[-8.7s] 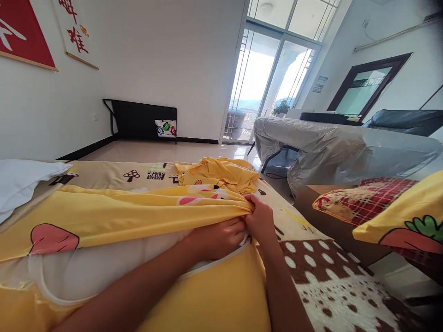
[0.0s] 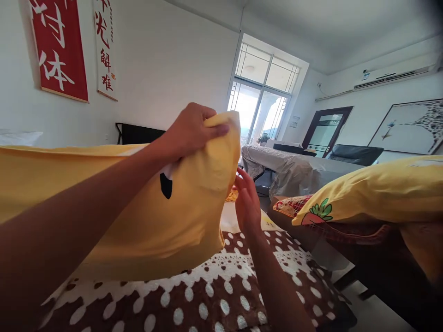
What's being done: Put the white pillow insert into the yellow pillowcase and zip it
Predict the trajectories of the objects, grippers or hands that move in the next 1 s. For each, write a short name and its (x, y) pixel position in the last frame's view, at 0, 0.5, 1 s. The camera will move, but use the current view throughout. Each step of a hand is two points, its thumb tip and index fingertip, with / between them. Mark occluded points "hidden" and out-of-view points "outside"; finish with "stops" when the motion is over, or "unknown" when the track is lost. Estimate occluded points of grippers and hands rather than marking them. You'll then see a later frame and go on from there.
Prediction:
yellow cartoon-print pillowcase: (125, 221) (123, 230) (118, 224)
left hand: (229, 128)/(214, 136) (245, 159)/(228, 160) (172, 178)/(163, 182)
right hand: (238, 190)/(233, 174) (219, 220)/(213, 210) (218, 226)/(213, 216)

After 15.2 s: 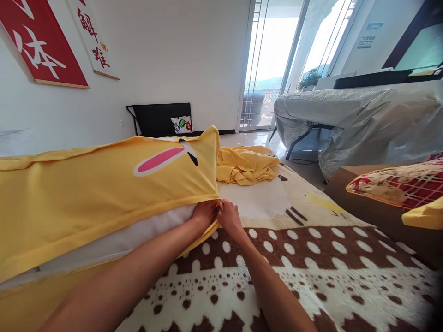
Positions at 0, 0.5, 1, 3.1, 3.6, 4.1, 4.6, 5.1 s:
yellow cartoon-print pillowcase: (104, 207) (110, 213) (118, 220) (143, 234) (146, 238) (142, 255) stops
white pillow insert: (111, 243) (127, 220) (143, 197) (148, 185) (140, 194) (141, 200) stops
right hand: (223, 210)/(217, 209) (221, 201)/(216, 205) (219, 209)/(215, 208) (225, 223)/(227, 230) (211, 253)/(212, 258) (229, 269)/(232, 274) (225, 277)/(229, 279) (236, 272)/(256, 288)

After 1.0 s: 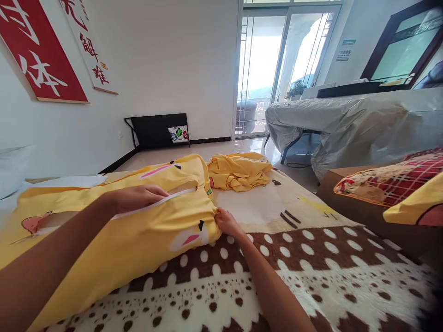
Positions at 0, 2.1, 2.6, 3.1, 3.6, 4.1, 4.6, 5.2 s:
yellow cartoon-print pillowcase: (118, 231) (142, 243) (145, 247) (141, 264) (141, 267) (141, 265) (134, 270) (142, 263)
white pillow insert: (142, 207) (146, 195) (139, 204) (140, 209) (140, 208) (142, 208) (135, 212) (144, 207)
left hand: (158, 188)/(160, 201) (81, 314)/(88, 320) (84, 293)/(100, 287) outside outside/(80, 321) outside outside/(88, 314) outside
right hand: (216, 215)/(212, 215) (220, 229)/(223, 235) (208, 258)/(210, 265) (226, 274)/(230, 280) (222, 282)/(227, 285) (234, 278)/(254, 293) (172, 314)/(160, 282) (216, 241)/(220, 223)

